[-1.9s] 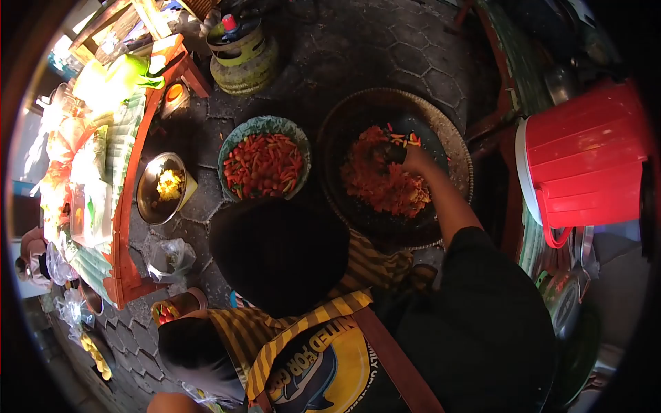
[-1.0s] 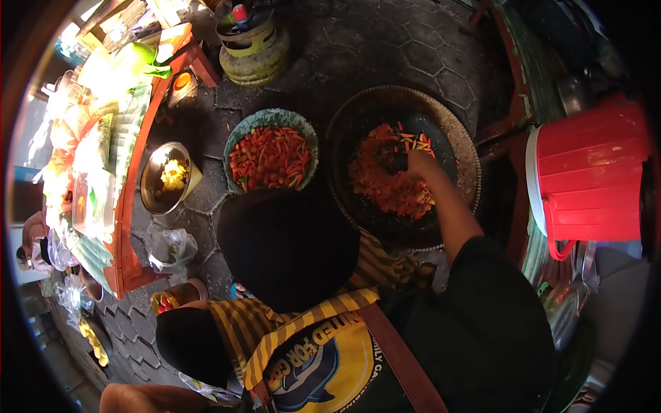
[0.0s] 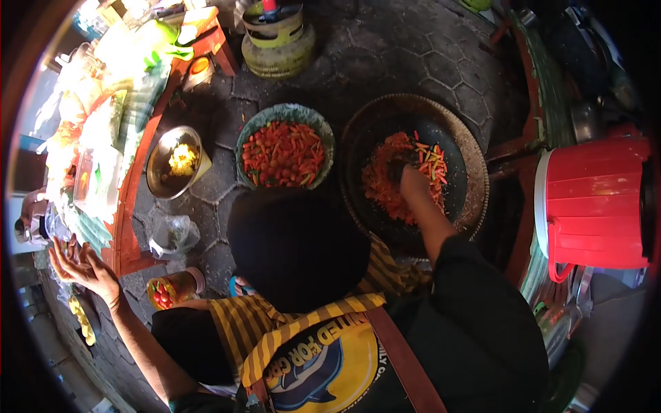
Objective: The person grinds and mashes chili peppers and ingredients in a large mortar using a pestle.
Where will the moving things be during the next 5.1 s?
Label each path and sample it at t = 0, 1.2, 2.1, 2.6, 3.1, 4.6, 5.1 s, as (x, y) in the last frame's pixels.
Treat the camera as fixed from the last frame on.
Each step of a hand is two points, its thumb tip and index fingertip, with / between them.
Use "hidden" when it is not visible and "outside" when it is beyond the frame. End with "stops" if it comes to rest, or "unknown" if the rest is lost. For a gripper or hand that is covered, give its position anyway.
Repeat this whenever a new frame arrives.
dark stone pestle: (398, 169) (405, 159) (426, 161) (396, 169) (424, 135) (424, 159) (421, 136)
left hand: (83, 242)/(59, 237) (78, 259)/(66, 251) (81, 271)/(69, 264) (84, 262)/(71, 251) (84, 260)/(71, 250) (86, 252)/(74, 241) (88, 262)/(76, 249)
right hand: (411, 179)/(415, 165) (411, 175)/(413, 166) (426, 181)/(431, 168) (407, 182)/(408, 170) (423, 157)/(432, 159) (426, 180)/(429, 175) (421, 160)/(426, 148)

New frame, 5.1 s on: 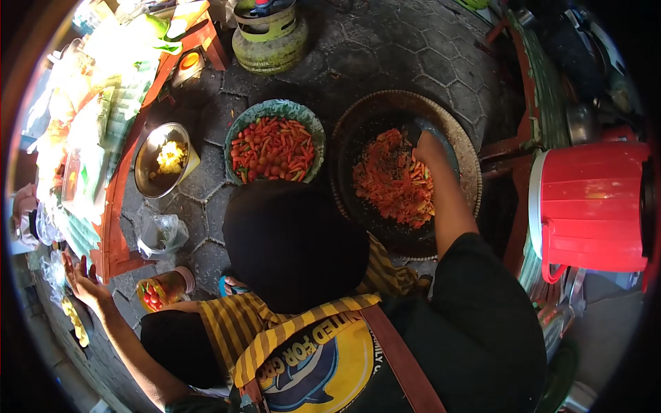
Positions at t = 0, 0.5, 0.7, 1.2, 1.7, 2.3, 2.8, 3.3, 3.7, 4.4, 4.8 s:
dark stone pestle: (414, 134) (405, 142) (405, 152) (407, 179) (399, 170) (405, 162) (421, 159) (423, 157) (418, 158) (399, 162) (396, 169)
left hand: (76, 266)/(65, 253) (77, 261)/(66, 248) (77, 257)/(65, 244) (76, 255)/(64, 240) (79, 247)/(68, 232) (80, 248)/(70, 232) (78, 252)/(67, 237) (81, 258)/(71, 245) (80, 250)/(71, 234) (83, 249)/(73, 236) (81, 257)/(71, 244)
right hand: (413, 158)/(419, 146) (411, 160)/(416, 148) (411, 168)/(415, 156) (404, 186)/(410, 186) (411, 182)/(413, 175) (413, 181)/(414, 171) (417, 180)/(424, 178) (419, 178)/(426, 166) (424, 177)/(428, 173) (403, 171)/(409, 160) (407, 173)/(411, 169)

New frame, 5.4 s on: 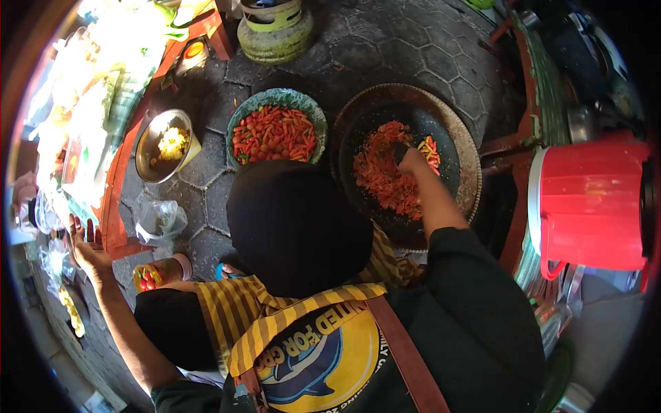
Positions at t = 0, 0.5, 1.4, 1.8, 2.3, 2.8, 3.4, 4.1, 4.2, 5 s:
dark stone pestle: (400, 153) (406, 165) (403, 154) (397, 164) (400, 163) (410, 157) (422, 151) (397, 164) (403, 159) (409, 154)
left hand: (79, 228)/(71, 215) (78, 225)/(71, 211) (84, 221)/(76, 207) (83, 220)/(76, 207) (81, 226)/(73, 213) (80, 224)/(73, 212) (84, 229)/(77, 215) (87, 222)/(80, 207) (87, 217)/(80, 202) (85, 232)/(79, 218)
right hand: (406, 168)/(410, 159) (407, 182)/(419, 175) (411, 163)/(414, 155) (407, 173)/(413, 162) (412, 176)/(414, 168) (411, 172)/(416, 171) (424, 166)/(429, 153) (407, 174)/(410, 163) (411, 176)/(411, 166) (411, 169)/(423, 153)

